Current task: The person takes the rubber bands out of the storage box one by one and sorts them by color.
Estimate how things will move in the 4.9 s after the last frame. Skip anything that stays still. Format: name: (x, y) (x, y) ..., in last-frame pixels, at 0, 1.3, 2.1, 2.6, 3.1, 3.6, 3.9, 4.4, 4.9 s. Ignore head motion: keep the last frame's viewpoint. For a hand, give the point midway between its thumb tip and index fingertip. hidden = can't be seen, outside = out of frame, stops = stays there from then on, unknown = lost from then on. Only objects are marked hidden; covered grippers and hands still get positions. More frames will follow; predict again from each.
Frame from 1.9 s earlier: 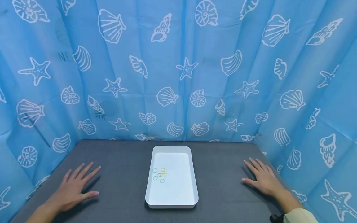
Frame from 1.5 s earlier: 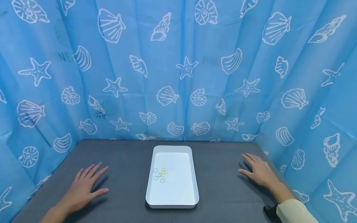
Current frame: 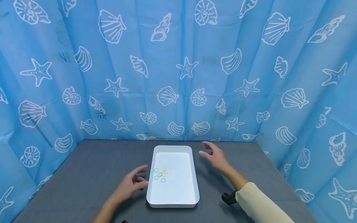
yellow rubber band: (164, 170) (164, 170) (164, 170) (164, 170) (164, 170) (163, 169) (164, 169) (166, 167) (176, 158)
right hand: (204, 148) (182, 154) (169, 160) (167, 164) (166, 167) (167, 168) (167, 168) (170, 165) (178, 157)

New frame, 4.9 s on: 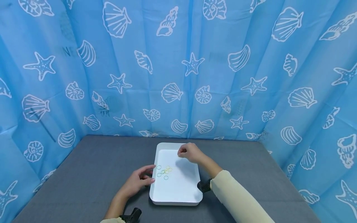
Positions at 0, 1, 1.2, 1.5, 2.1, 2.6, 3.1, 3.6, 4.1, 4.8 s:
yellow rubber band: (180, 157) (202, 159) stops
right hand: (182, 155) (205, 157) (207, 157) (208, 157) (207, 155) (203, 149) (190, 145) (178, 150) (173, 159) (171, 166)

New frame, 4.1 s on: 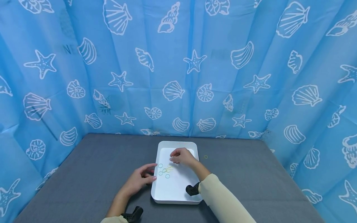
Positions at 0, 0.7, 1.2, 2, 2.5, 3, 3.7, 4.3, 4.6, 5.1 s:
yellow rubber band: (170, 167) (170, 167) (170, 167) (173, 165) (183, 154) (197, 153) (208, 157) (210, 157) stops
right hand: (174, 158) (173, 164) (173, 165) (176, 162) (185, 153) (200, 151) (211, 155) (214, 156) stops

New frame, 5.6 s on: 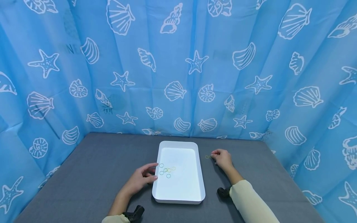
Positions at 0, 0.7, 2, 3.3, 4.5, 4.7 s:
right hand: (215, 155) (210, 146) (181, 154) (176, 169) (177, 168) (179, 164)

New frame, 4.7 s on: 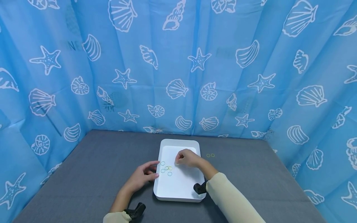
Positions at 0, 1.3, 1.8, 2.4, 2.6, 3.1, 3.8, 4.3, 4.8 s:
yellow rubber band: (177, 164) (208, 152) (214, 155) stops
right hand: (180, 163) (211, 150) (218, 154) (221, 154) (221, 155) (221, 154) (220, 151) (211, 146) (197, 145)

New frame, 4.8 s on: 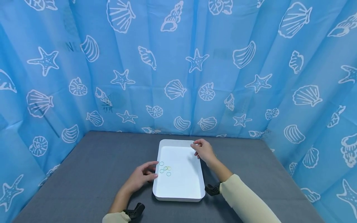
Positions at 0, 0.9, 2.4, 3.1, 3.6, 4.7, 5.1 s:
yellow rubber band: (168, 168) (168, 168) (169, 168) (171, 166) (180, 155) (209, 154) (215, 154)
right hand: (195, 145) (174, 158) (172, 168) (174, 164) (182, 154) (213, 153) (219, 154)

